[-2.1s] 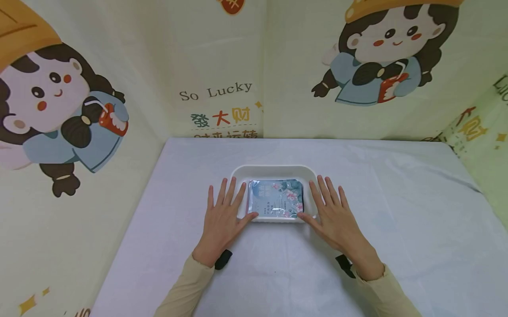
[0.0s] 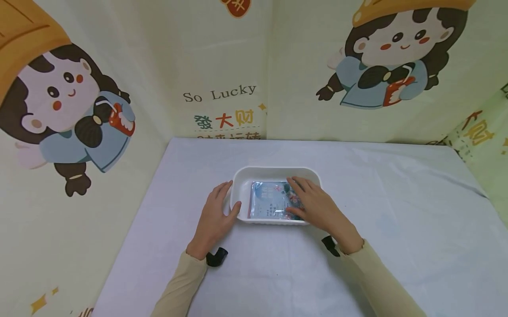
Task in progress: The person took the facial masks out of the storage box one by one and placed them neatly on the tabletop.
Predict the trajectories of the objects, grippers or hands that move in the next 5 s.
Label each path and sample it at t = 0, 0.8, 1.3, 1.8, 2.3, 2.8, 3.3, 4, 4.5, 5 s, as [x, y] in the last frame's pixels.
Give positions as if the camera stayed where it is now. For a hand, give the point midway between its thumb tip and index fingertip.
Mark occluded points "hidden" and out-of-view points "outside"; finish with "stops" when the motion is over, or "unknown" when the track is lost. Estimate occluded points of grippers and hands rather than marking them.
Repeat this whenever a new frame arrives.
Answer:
blue facial mask packet with pink flowers: [278, 201] [278, 201] [278, 201] [280, 202] [278, 200] [279, 201] [280, 200] [287, 195] [296, 188] [309, 184]
right hand: [288, 197] [286, 201] [287, 203] [287, 200] [287, 194] [289, 190] [290, 189] [299, 181] [310, 174] [325, 170]

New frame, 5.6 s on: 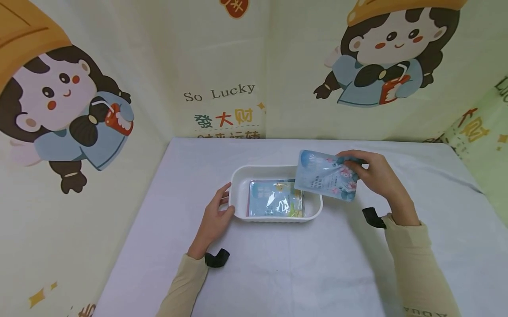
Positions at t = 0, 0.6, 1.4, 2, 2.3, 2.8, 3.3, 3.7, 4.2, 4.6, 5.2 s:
blue facial mask packet with pink flowers: [326, 176] [344, 172] [352, 176] [346, 178] [344, 179] [341, 179] stops
right hand: [343, 163] [364, 158] [370, 161] [359, 164] [356, 165] [352, 164] [348, 165] [346, 168] [346, 166] [343, 165] [328, 169]

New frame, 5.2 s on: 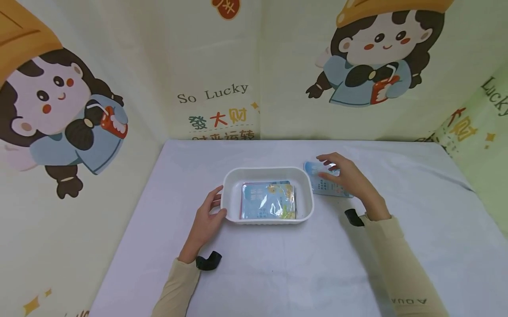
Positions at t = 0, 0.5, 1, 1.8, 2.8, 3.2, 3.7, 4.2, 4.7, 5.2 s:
right hand: [320, 168] [304, 175] [297, 177] [286, 187] [281, 191] [281, 191] [280, 189] [279, 188] [282, 186] [290, 178]

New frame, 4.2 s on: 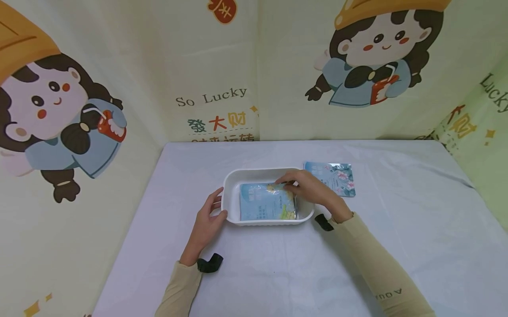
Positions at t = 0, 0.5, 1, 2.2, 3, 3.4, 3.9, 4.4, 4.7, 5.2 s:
light blue facial mask packet with yellow flowers: [268, 202] [270, 202] [276, 195] [299, 183] [323, 173] [334, 170] [348, 169] [363, 169] [365, 170] [374, 173]
right hand: [280, 189] [283, 187] [290, 179] [317, 167] [344, 155] [356, 153] [372, 150] [387, 150] [390, 152] [397, 154]

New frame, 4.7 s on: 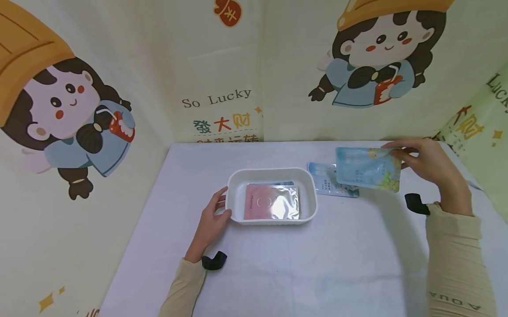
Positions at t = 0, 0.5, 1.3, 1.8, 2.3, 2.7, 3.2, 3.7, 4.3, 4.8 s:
light blue facial mask packet with yellow flowers: [368, 169] [377, 173] [384, 177] [384, 177] stops
right hand: [394, 151] [401, 154] [407, 160] [406, 164] [405, 166] [403, 169] [390, 165] [376, 161] [358, 163] [344, 167]

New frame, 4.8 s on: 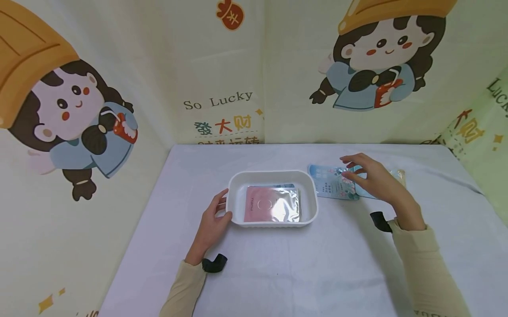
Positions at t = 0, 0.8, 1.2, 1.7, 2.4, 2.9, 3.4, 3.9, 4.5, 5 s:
right hand: [344, 169] [318, 183] [308, 185] [299, 186] [289, 192] [287, 197] [285, 193] [284, 190] [283, 189] [289, 189]

